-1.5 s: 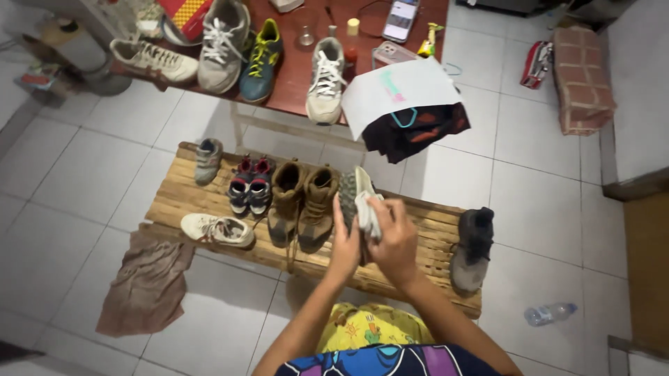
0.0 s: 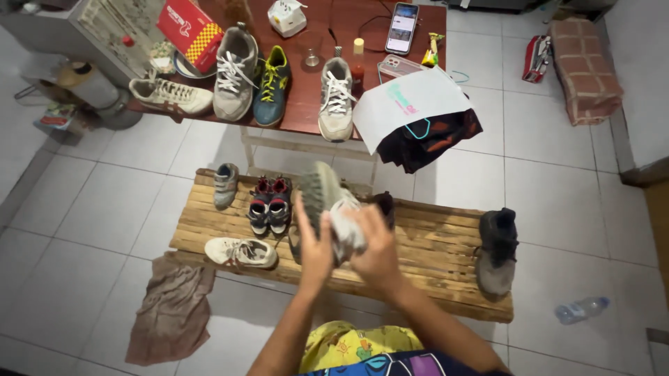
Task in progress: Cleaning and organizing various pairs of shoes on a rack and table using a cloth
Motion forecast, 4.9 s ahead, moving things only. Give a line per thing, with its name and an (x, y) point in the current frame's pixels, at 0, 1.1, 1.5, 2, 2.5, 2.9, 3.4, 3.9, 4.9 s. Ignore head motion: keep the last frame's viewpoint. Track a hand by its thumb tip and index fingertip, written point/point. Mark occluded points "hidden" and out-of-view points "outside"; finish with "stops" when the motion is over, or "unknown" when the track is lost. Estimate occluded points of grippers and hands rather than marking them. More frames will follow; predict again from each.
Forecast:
grey velcro sneaker with orange accents: (325, 201) (276, 214) (303, 225) (359, 242) (399, 249) (403, 237) (367, 225) (298, 186) (271, 185)
grey-white cleaning cloth: (347, 229) (293, 195) (323, 189) (391, 211) (439, 221) (460, 250) (426, 241) (353, 207) (325, 179)
left hand: (330, 216)/(302, 192) (269, 217)/(247, 192) (289, 224)/(275, 196) (335, 239)/(349, 221) (370, 242)/(396, 231) (388, 239)/(413, 233) (360, 233)/(380, 223) (283, 201)/(303, 184) (290, 208)/(276, 182)
right hand: (343, 234)/(346, 211) (285, 196)/(284, 180) (314, 185)/(314, 173) (383, 204)/(382, 193) (429, 218)/(426, 207) (450, 247)/(442, 235) (426, 250)/(410, 232) (344, 210)/(338, 193) (312, 178)/(312, 167)

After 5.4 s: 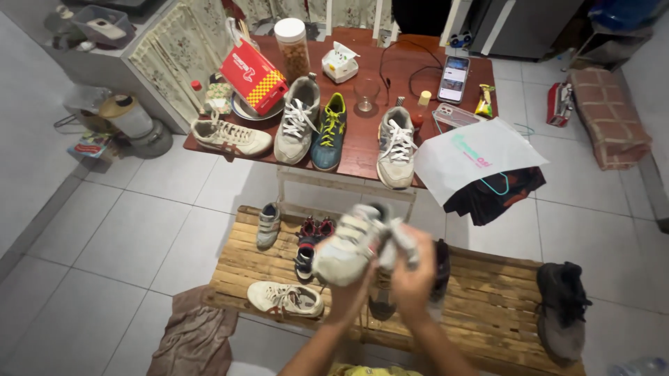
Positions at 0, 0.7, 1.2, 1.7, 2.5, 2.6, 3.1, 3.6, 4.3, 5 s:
grey velcro sneaker with orange accents: (350, 243) (355, 243) (394, 242) (436, 265) (457, 294) (454, 296) (408, 273) (379, 263) (337, 241) (347, 232)
grey-white cleaning cloth: (399, 245) (393, 270) (439, 288) (490, 316) (501, 285) (500, 273) (435, 238) (399, 225) (356, 246) (364, 267)
left hand: (377, 265)/(362, 243) (376, 261)/(368, 247) (411, 266)/(368, 247) (448, 287)/(422, 267) (454, 294)/(447, 283) (448, 291)/(440, 280) (396, 263)/(397, 254) (365, 250)/(364, 244) (328, 241)/(331, 237) (345, 243)/(337, 233)
right hand: (396, 244)/(399, 230) (384, 269)/(394, 252) (436, 287)/(436, 273) (489, 320)/(486, 300) (484, 277)/(501, 272) (481, 268)/(496, 262) (419, 232)/(432, 230) (384, 221)/(397, 222) (343, 244)/(354, 242) (352, 260)/(365, 255)

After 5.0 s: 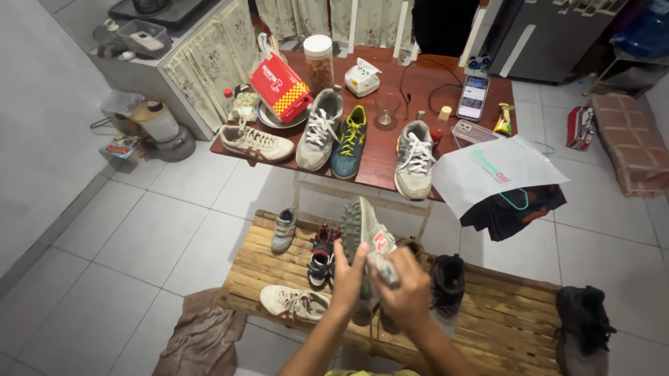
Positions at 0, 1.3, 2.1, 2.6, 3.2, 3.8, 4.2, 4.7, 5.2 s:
grey velcro sneaker with orange accents: (366, 236) (497, 296) (444, 261) (407, 242) (362, 232) (344, 229) (343, 232) (342, 225) (358, 233)
grey-white cleaning cloth: (384, 268) (548, 272) (500, 321) (453, 282) (391, 264) (376, 259) (373, 261) (376, 255) (390, 218)
left hand: (364, 246)/(356, 237) (492, 292)/(476, 280) (438, 272)/(428, 263) (414, 254)/(392, 243) (348, 230)/(352, 230) (328, 235)/(354, 228) (336, 236)/(351, 224) (335, 238)/(355, 232) (343, 238)/(362, 239)
right hand: (372, 261)/(385, 256) (529, 268)/(535, 264) (482, 315)/(487, 300) (438, 276)/(444, 267) (382, 257)/(393, 250) (374, 247)/(381, 250) (369, 249)/(372, 250) (367, 244)/(368, 247) (376, 213)/(378, 214)

